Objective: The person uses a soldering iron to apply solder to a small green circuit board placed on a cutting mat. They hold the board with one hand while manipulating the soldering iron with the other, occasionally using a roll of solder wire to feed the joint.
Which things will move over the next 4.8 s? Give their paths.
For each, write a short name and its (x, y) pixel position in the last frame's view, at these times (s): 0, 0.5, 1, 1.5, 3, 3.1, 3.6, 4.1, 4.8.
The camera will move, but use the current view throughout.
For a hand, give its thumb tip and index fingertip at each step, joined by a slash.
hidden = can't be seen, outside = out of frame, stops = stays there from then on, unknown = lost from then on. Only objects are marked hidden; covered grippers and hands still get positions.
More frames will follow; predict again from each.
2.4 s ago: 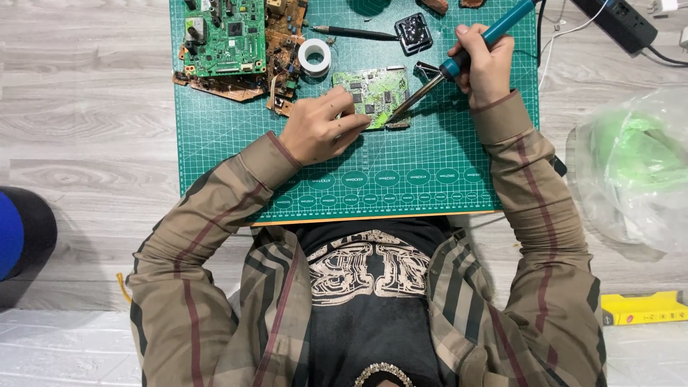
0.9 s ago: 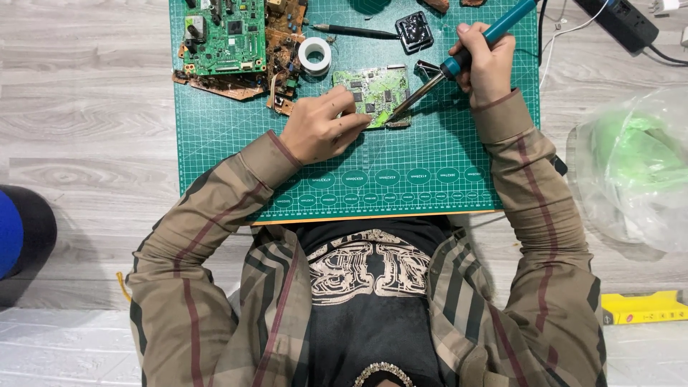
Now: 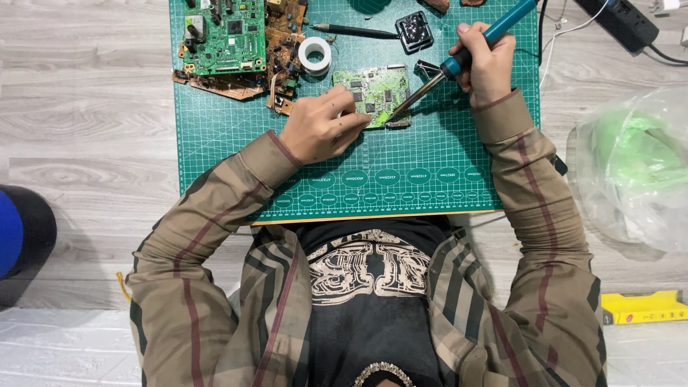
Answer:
teal soldering iron: (456, 65) (456, 65) (457, 65) (458, 64) (458, 64) (460, 63) (462, 63) (479, 47) (495, 10)
left hand: (367, 119)/(365, 118) (367, 119)/(364, 117) (370, 120)/(366, 118) (369, 119)/(364, 117) (369, 120)/(366, 119) (370, 121)/(365, 118) (371, 121)/(367, 118) (362, 109)/(357, 106) (358, 107)/(356, 102)
right hand: (461, 24)/(462, 55) (462, 24)/(465, 53) (465, 23)/(465, 53) (464, 23)/(468, 52) (464, 23)/(463, 54) (467, 21)/(471, 50) (469, 21)/(470, 49) (503, 10)/(491, 33) (524, 2)/(501, 7)

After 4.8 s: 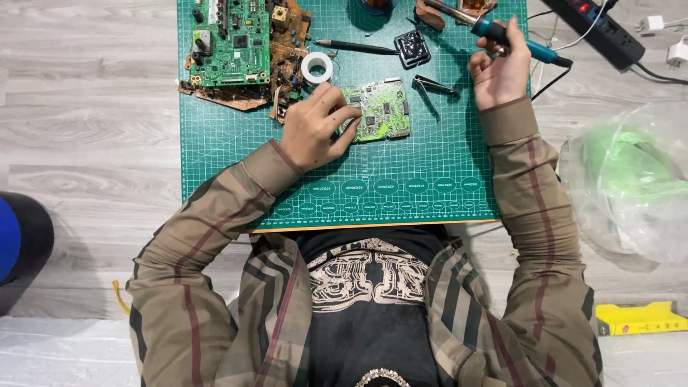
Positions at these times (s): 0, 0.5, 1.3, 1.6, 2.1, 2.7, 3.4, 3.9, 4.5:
teal soldering iron: (488, 28) (491, 28) (638, 87) (635, 123) (630, 115) (559, 74) (489, 38) (482, 27) (487, 36)
small green circuit board: (372, 112) (390, 118) stops
left hand: (358, 118)/(356, 113) (348, 102)/(343, 102) (165, 1)/(168, 21) (236, 143)/(232, 148) (236, 149)/(239, 148) (216, 162)/(213, 166) (166, 194)/(144, 215) (267, 61)/(263, 24) outside
right hand: (515, 21)/(494, 26) (518, 25)/(495, 29) (653, 110)/(647, 108) (652, 141)/(639, 141) (659, 125)/(626, 120) (575, 84)/(543, 75) (513, 47)/(479, 49) (516, 21)/(487, 31) (527, 57)/(501, 72)

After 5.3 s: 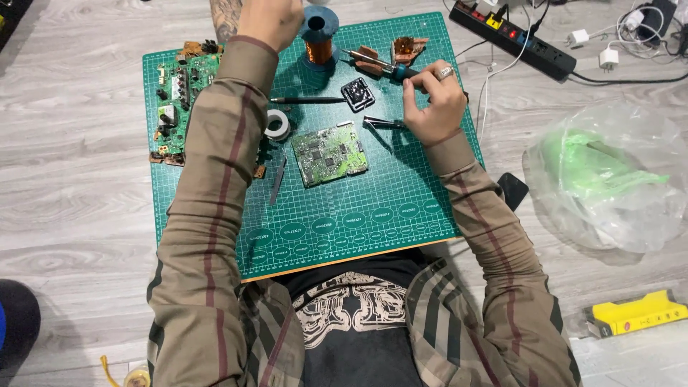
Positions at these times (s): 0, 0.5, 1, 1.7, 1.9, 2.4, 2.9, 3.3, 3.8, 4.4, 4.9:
crumpled white tissue: hidden (354, 121) (351, 134) (341, 166) (339, 170) (327, 182) (350, 128) (416, 89) (386, 98) (330, 156) (267, 135)
left hand: (305, 6)/outside (336, 116)/(345, 116) (318, 172)/(308, 144) (325, 191)/(312, 110) (326, 185)/(312, 111) (332, 187)/(313, 109) (325, 186)/(311, 112) (325, 186)/(314, 113) (325, 185)/(311, 113) (325, 161)/(326, 150) (262, 138)/(273, 129)
right hand: (408, 80)/(413, 89) (356, 132)/(360, 118) (359, 134)/(355, 128) (348, 167)/(334, 157) (348, 170)/(332, 161) (339, 183)/(334, 179) (356, 134)/(360, 109) (416, 101)/(424, 73) (383, 104)/(393, 96) (349, 158)/(342, 159) (424, 89)/(430, 67)

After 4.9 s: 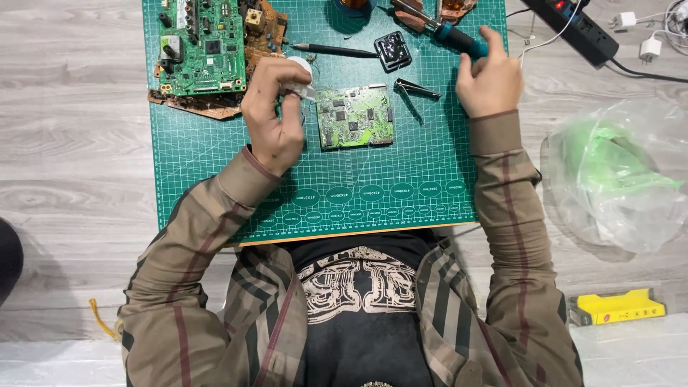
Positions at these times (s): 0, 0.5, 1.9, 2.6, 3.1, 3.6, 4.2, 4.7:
teal soldering iron: (447, 33) (446, 30) (478, 40) (465, 45) (474, 38) (473, 44) (454, 62) (442, 78)
crumpled white tissue: (298, 88) (280, 105) hidden hidden hidden hidden (281, 93) hidden
left hand: (292, 91)/(306, 81) (291, 81)/(306, 84) (311, 77)/(303, 92) (298, 77)/(298, 89) (304, 73)/(298, 85) (320, 75)/(310, 75) (317, 85)/(320, 87) (351, 129)/(347, 128)
right hand: (466, 55)/(479, 29) (458, 44)/(463, 31) (502, 28)/outside (491, 29)/(488, 23) (506, 30)/(502, 24) (503, 31)/(498, 28) (478, 44)/(477, 41) (461, 58)/(462, 53)

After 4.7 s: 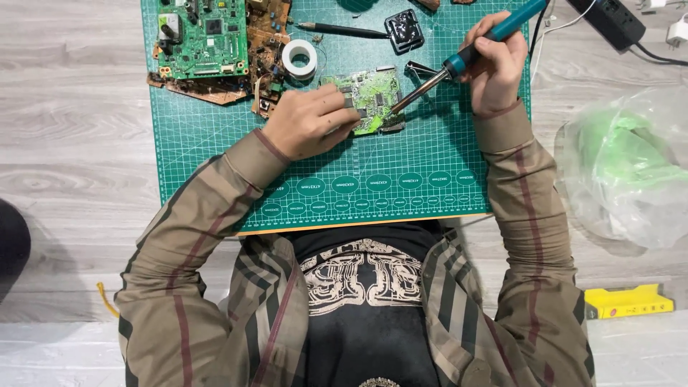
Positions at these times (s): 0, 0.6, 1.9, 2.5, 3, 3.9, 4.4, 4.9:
teal soldering iron: (459, 62) (453, 68) (450, 70) stops

